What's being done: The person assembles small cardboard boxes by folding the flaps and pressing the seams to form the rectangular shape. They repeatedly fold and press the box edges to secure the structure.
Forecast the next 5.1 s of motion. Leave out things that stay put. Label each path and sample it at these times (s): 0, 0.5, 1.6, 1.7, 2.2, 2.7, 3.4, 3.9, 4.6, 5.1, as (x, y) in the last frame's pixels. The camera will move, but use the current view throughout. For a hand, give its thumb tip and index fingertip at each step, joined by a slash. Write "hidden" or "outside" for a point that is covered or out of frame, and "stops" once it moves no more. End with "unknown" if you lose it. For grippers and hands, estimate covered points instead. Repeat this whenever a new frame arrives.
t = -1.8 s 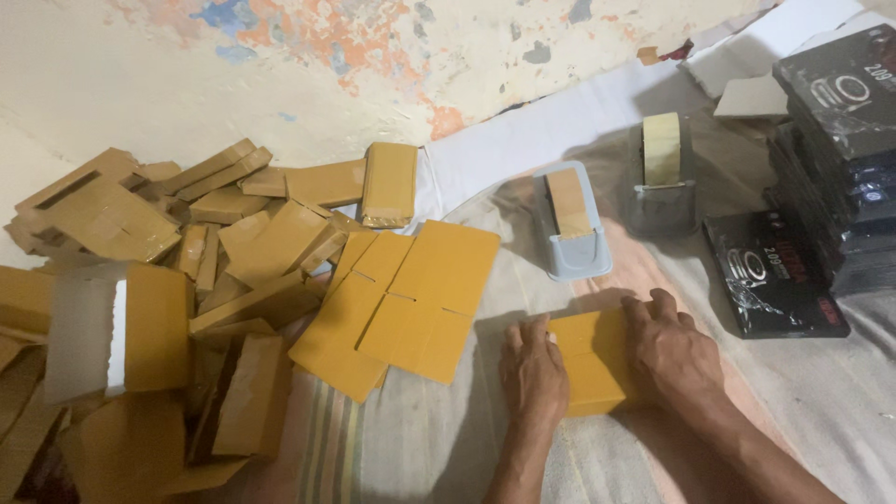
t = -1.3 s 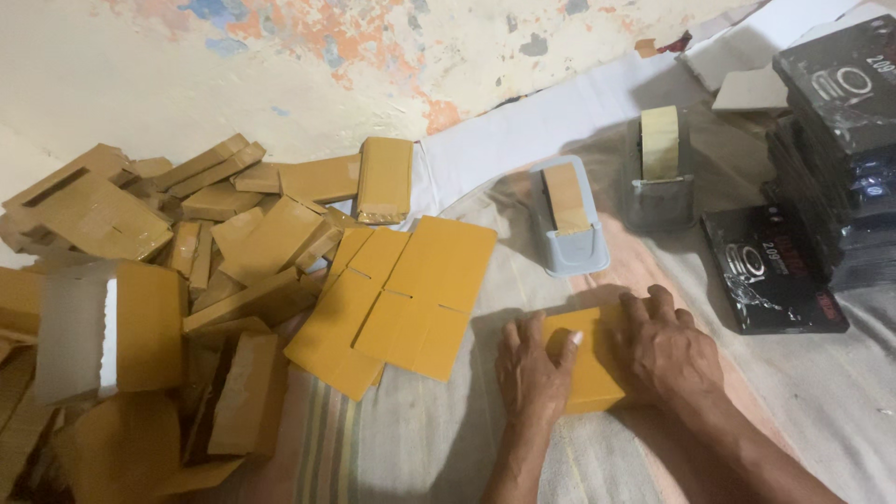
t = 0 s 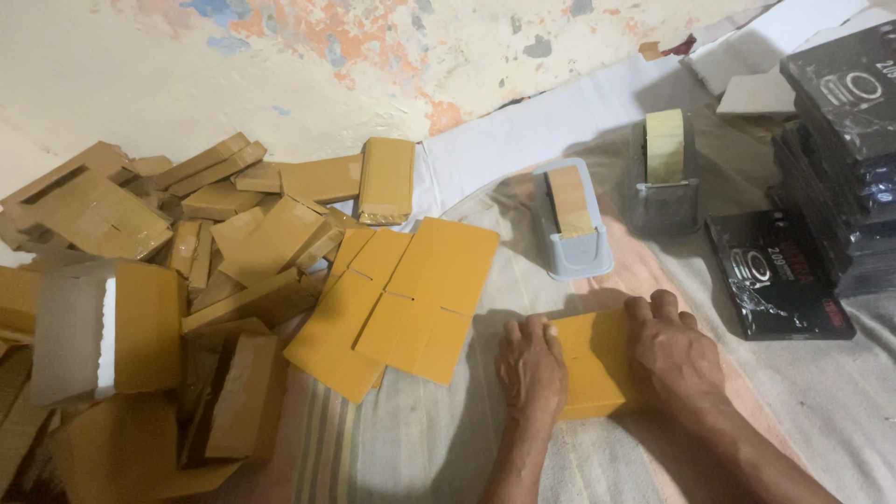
left hand: (552, 332)/(540, 327) (555, 331)/(538, 320) (552, 329)/(540, 325) (548, 327)/(540, 326) (560, 334)/(536, 321) (587, 326)/(561, 324) (582, 342)/(574, 320) (561, 338)/(542, 318) (583, 410)/(559, 350) (609, 361)/(586, 318)
right hand: (625, 345)/(636, 302) (637, 333)/(638, 298) (603, 331)/(630, 300) (596, 332)/(622, 296) (586, 338)/(594, 297) (619, 330)/(625, 307) (591, 341)/(584, 307) (594, 334)/(626, 313) (640, 416)/(634, 326) (644, 393)/(626, 346)

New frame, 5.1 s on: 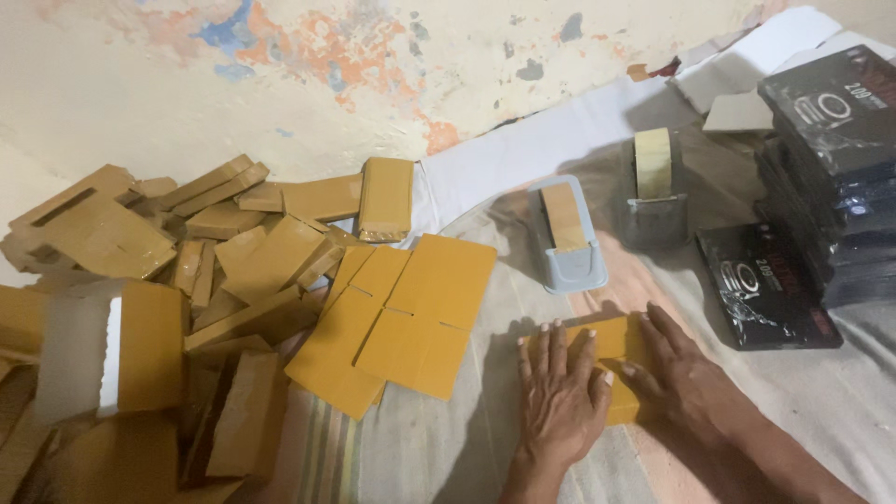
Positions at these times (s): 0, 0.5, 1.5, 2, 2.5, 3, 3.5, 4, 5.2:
left hand: (607, 373)/(583, 331) (585, 351)/(566, 321) (561, 330)/(550, 339) (609, 399)/(579, 341) (598, 406)/(576, 357) (577, 358)/(558, 323) (579, 341)/(553, 329) (573, 341)/(553, 330) (574, 355)/(547, 328)
right hand: (643, 406)/(624, 359) (613, 362)/(653, 312) (594, 346)/(602, 338) (605, 437)/(604, 322) (600, 419)/(581, 368) (614, 345)/(624, 317) (629, 341)/(619, 310) (636, 355)/(619, 306) (628, 352)/(629, 308)

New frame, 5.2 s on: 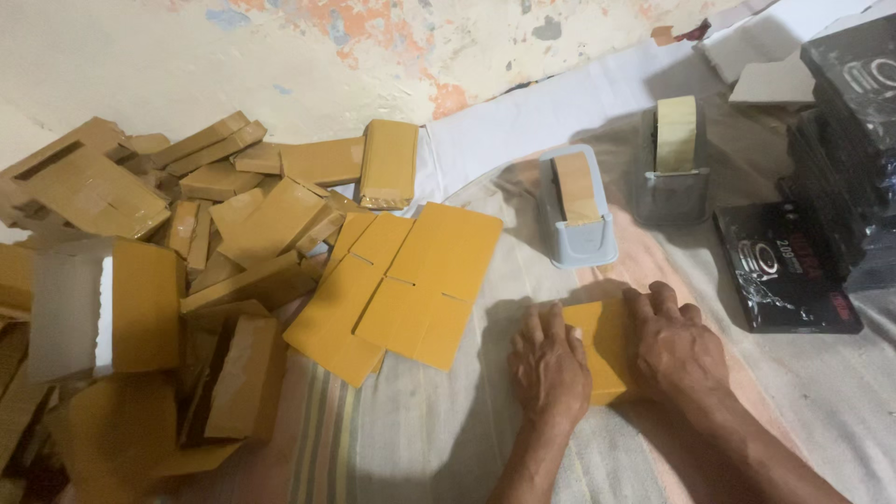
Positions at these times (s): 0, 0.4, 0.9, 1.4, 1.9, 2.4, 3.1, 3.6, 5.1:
left hand: (577, 331)/(551, 303) (578, 331)/(550, 306) (571, 331)/(550, 301) (577, 336)/(547, 309) (584, 332)/(551, 305) (560, 328)/(546, 304) (549, 314)/(534, 301) (614, 322)/(589, 290) (289, 384)/(297, 362)
right hand: (632, 330)/(635, 286) (631, 332)/(631, 280) (613, 342)/(625, 300) (606, 339)/(635, 299) (636, 321)/(629, 283) (567, 335)/(572, 294) (559, 350)/(558, 299) (620, 325)/(631, 280) (620, 354)/(615, 348)

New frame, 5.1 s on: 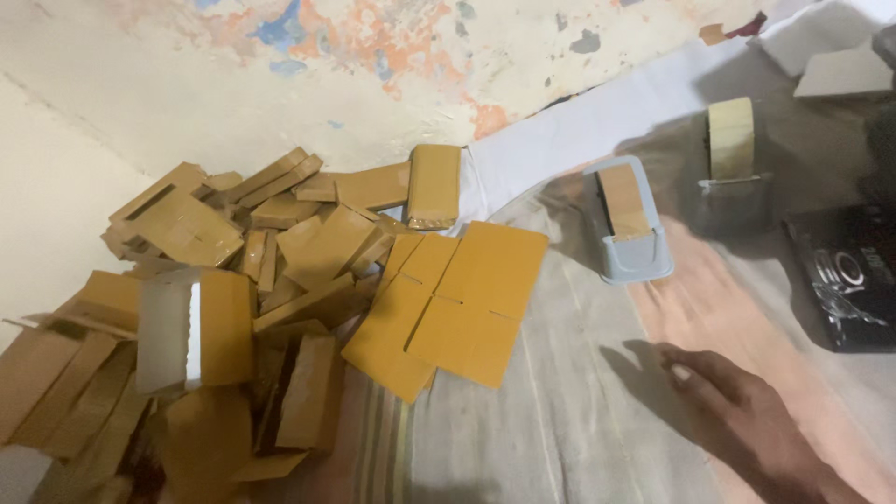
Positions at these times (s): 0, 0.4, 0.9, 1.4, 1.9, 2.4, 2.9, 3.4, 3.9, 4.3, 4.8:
small yellow-brown cardboard box: (479, 302) (478, 302) (523, 294) (630, 334) (616, 357) (640, 330) (640, 335) (640, 335) (642, 337) (639, 338) (641, 351)
left hand: (348, 399)/(354, 378) (439, 369)/(444, 366) (490, 369)/(487, 356) (465, 376)/(496, 339) (507, 431)/(483, 360) (531, 344)/(547, 303) (514, 360)/(538, 307) (511, 327)/(539, 289) (571, 325)/(544, 293) (569, 329)/(545, 290) (558, 341)/(565, 320)
right hand: (681, 372)/(676, 366) (663, 396)/(664, 370) (732, 356)/(710, 309) (810, 318)/(763, 316) (803, 293)/(731, 275) (762, 319)/(716, 310) (785, 311)/(715, 284) (728, 284)/(712, 245) (701, 294)/(699, 263) (704, 299)/(694, 256) (729, 294)/(683, 294)

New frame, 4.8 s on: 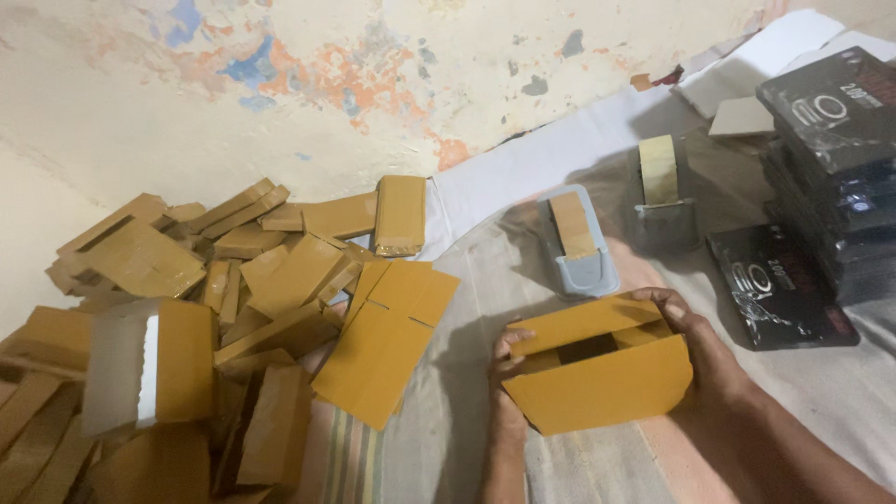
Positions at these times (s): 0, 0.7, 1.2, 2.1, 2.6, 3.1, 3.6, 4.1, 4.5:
small yellow-brown cardboard box: (596, 363) (602, 362) (596, 364) (592, 368) (592, 363) (586, 354) (592, 354) (583, 334) (599, 354)
left hand: (522, 359)/(528, 339) (512, 342)/(515, 317) (524, 352)/(517, 320) (559, 356)/(540, 323) (570, 410)/(546, 332) (516, 337)/(524, 321) (495, 326)/(513, 349) (503, 295)/(528, 310) (529, 304)/(525, 312)
right hand: (668, 305)/(630, 308) (663, 316)/(640, 305) (625, 342)/(633, 295) (586, 352)/(590, 299) (636, 389)/(617, 327) (663, 370)/(639, 273) (653, 330)/(657, 321) (661, 330)/(655, 307) (665, 338)/(653, 309)

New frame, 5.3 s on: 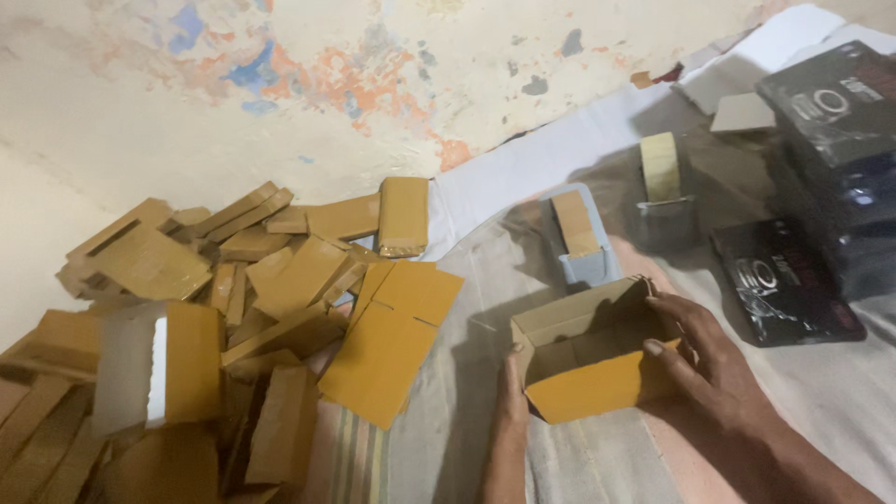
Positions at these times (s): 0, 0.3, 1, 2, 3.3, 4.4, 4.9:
left hand: (511, 349)/(521, 345) (519, 340)/(525, 336) (521, 343)/(514, 333) (515, 324)/(513, 318) (498, 354)/(538, 333) (548, 359)/(544, 362) (521, 355)/(519, 333)
right hand: (654, 347)/(650, 304) (643, 368)/(642, 342) (660, 346)/(650, 304) (661, 353)/(665, 297) (653, 340)/(651, 326) (654, 344)/(649, 315) (525, 375)/(532, 329)

